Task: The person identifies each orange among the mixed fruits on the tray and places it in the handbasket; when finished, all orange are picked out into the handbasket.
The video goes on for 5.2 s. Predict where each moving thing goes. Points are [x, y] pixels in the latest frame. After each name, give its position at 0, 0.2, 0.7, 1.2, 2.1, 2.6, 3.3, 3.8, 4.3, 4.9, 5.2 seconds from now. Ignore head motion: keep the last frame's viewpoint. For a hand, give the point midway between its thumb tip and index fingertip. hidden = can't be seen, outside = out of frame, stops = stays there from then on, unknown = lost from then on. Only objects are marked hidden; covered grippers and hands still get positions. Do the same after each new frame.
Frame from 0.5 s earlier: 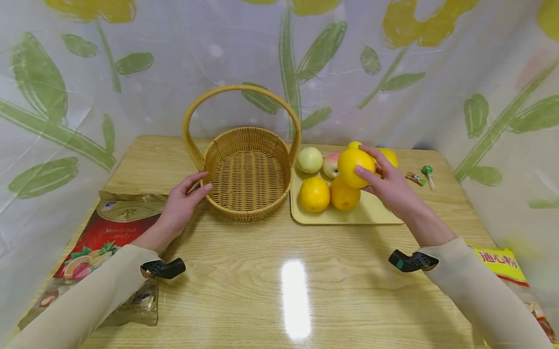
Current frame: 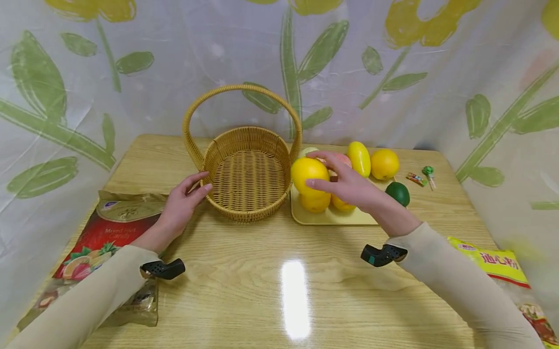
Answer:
orange: [309, 177] [280, 176] [240, 161] [235, 161] [231, 159] stops
orange: [344, 199] [344, 199] [344, 199] [344, 199] [344, 199] [344, 199] [344, 199] [344, 199] [347, 194] [349, 197] [350, 188]
right hand: [300, 168] [268, 167] [228, 153] [224, 152] [236, 163] [320, 168] [360, 182] [343, 183] [336, 184] [337, 186] [338, 179]

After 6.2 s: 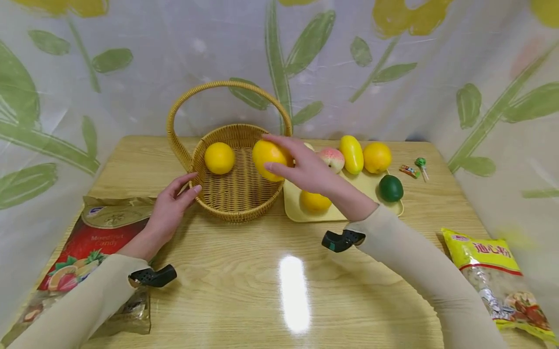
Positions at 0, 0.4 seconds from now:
orange: [272, 159] [249, 142]
right hand: [258, 149] [237, 132]

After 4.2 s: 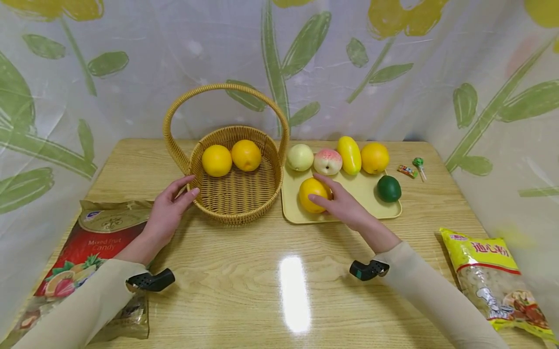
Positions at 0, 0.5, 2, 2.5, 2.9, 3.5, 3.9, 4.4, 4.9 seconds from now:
orange: [314, 196] [312, 197] [228, 184] [222, 193] stops
right hand: [304, 185] [301, 189] [211, 178] [207, 187] [207, 184] [226, 180] [292, 167] [377, 128] [366, 144]

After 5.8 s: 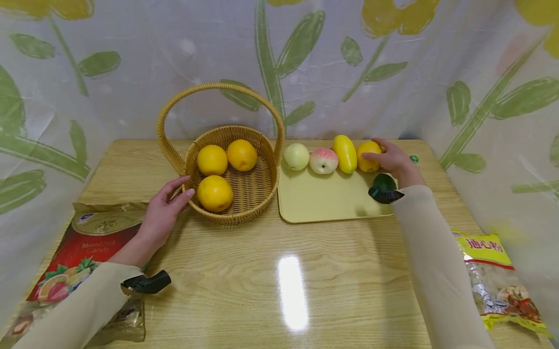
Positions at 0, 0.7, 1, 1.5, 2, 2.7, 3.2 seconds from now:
orange: [370, 156] [372, 138] [356, 142] [305, 161] [259, 172] [244, 180] [247, 185]
right hand: [359, 146] [363, 126] [348, 130] [296, 149] [249, 160] [230, 173] [234, 180]

